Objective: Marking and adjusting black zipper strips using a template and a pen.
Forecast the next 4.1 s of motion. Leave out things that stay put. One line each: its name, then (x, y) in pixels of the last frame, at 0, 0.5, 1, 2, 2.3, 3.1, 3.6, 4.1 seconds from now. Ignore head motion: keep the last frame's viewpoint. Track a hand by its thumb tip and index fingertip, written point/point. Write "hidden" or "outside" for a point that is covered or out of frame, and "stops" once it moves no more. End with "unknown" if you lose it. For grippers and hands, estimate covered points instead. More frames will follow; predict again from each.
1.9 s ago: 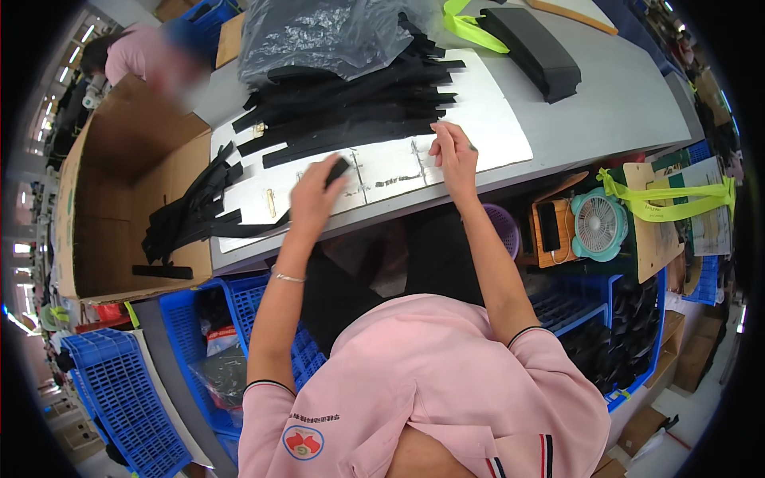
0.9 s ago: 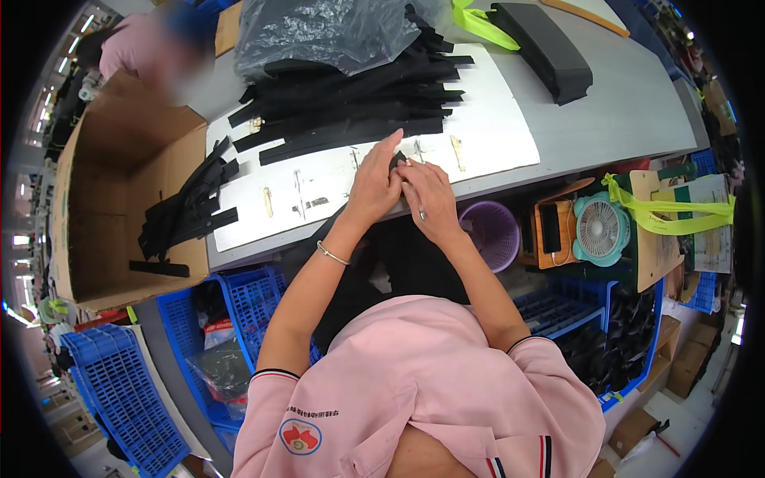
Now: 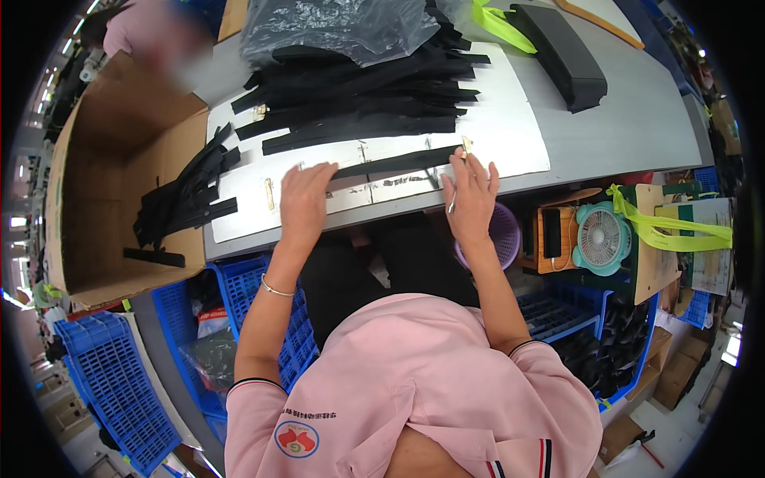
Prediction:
silver marking pen: (454, 194) (454, 197) (466, 195) (340, 158) (335, 162) (342, 165) (404, 148) (394, 154)
left hand: (322, 187)/(334, 167) (333, 210)/(317, 182) (333, 210)/(305, 182) (337, 209)/(300, 182) (337, 209)/(301, 181) (333, 209)/(298, 184) (337, 209)/(301, 178) (383, 209)/(363, 176)
right hand: (444, 180)/(452, 160) (449, 179)/(456, 161) (457, 177)/(462, 160) (316, 167)/(319, 168) (313, 169)/(317, 168) (319, 177)/(321, 184) (381, 148)/(380, 153) (375, 153)/(375, 158)

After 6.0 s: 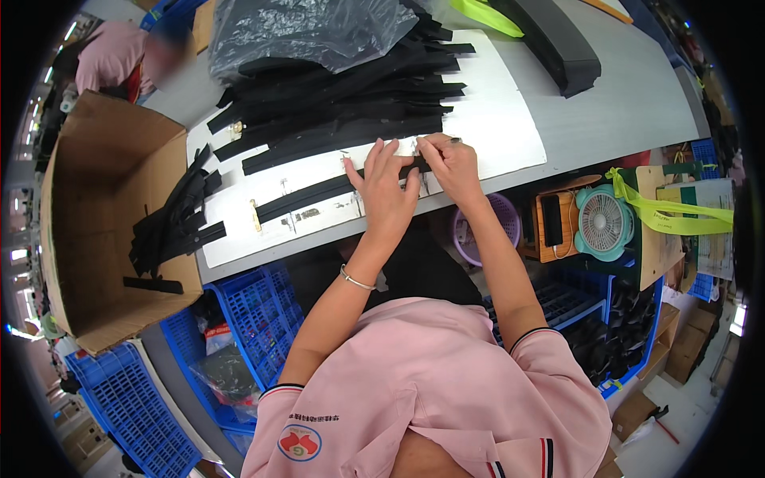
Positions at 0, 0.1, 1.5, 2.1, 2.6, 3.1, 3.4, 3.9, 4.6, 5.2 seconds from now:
silver marking pen: (442, 143) (446, 147) (468, 144) (421, 192) (393, 125) (386, 188) (334, 201) (403, 198) (449, 201) (469, 193)
black zipper strip: (353, 183) (353, 183) (353, 156) (326, 175) (327, 130) (338, 140) stops
black zipper strip: hidden hidden hidden (168, 225) (217, 207) (232, 198) (233, 197) (296, 203) (341, 188) (345, 188)
black zipper strip: hidden hidden hidden hidden hidden hidden hidden (222, 197) (239, 187) (239, 187)
left hand: (414, 174)/(409, 165) (415, 174)/(409, 165) (350, 132)/(331, 107) (183, 192)/(180, 190) (270, 175)/(270, 172) (305, 156)/(304, 143) (304, 163)/(307, 145) (298, 149)/(294, 131) (358, 201)/(350, 178) (322, 227)/(293, 202)
right hand: (421, 142)/(420, 148) (424, 144)/(422, 151) (446, 138)/(439, 149) (392, 200)/(383, 168) (379, 127)/(367, 102) (374, 176)/(367, 162) (328, 192)/(314, 181) (380, 194)/(374, 171) (438, 183)/(439, 161) (458, 176)/(457, 155)

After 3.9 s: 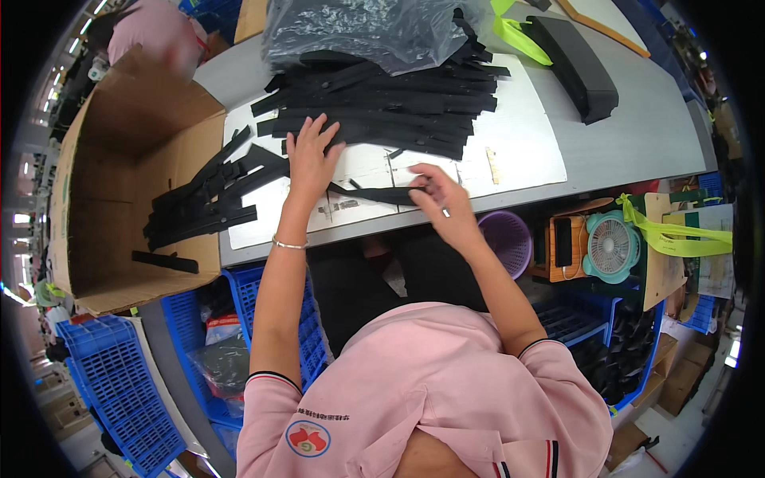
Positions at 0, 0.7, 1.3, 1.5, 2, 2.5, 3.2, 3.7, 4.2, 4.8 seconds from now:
silver marking pen: (438, 201) (478, 209) (496, 203) (495, 204) (367, 176) (359, 177) (354, 184) (429, 157) (419, 160) (420, 168)
black zipper strip: (341, 190) (383, 183) (390, 183) stops
black zipper strip: (257, 179) (279, 171) stops
left hand: (338, 144)/(336, 127) (392, 200)/(389, 177) (354, 222)/(328, 194) (353, 223)/(329, 196) (360, 220)/(332, 195) (360, 221)/(325, 195) (358, 220)/(326, 194) (358, 221)/(323, 196) (358, 220)/(325, 193) (390, 192)/(388, 185)
right hand: (416, 194)/(413, 172) (469, 191)/(473, 171) (486, 187)/(488, 166) (488, 183)/(488, 164) (343, 176)/(340, 176) (336, 183)/(339, 182) (335, 194)/(337, 197) (404, 159)/(403, 164) (400, 162)/(402, 167) (400, 167)/(403, 173)

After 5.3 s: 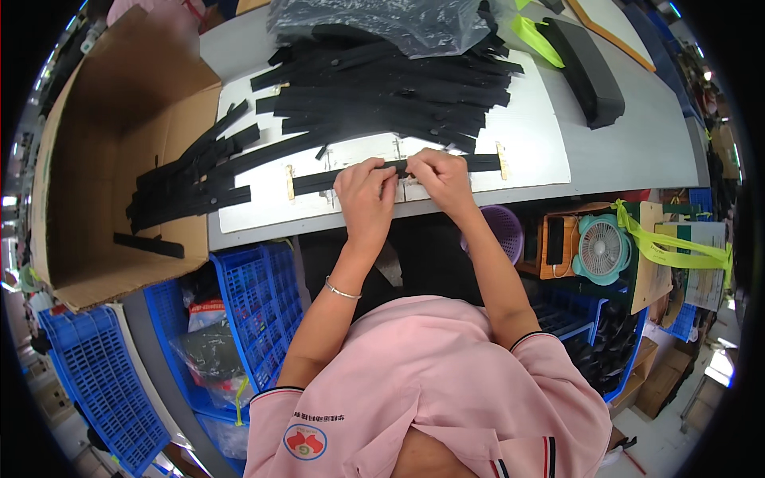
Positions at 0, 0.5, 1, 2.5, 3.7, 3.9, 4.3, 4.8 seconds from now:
silver marking pen: (428, 165) (496, 150) (491, 152) (478, 156) (469, 169) (453, 200) (500, 198) (501, 195)
black zipper strip: (398, 168) (398, 168) (398, 168) (398, 168) (392, 128) stops
black zipper strip: (277, 149) (277, 149) (277, 149) (277, 149) (355, 170) (362, 168) (396, 166) (393, 166)
left hand: (393, 178)/(392, 171) (402, 173)/(401, 168) (453, 155)/(448, 146) (452, 170)/(449, 161) (425, 180)/(427, 163) (427, 185)/(428, 161) (395, 200)/(380, 165) (336, 202)/(321, 173)
right hand: (411, 162)/(411, 168) (478, 142)/(469, 150) (474, 145)/(468, 151) (467, 153)/(464, 161) (455, 147)/(468, 133) (446, 188)/(453, 170) (491, 179)/(498, 159) (496, 173)/(498, 158)

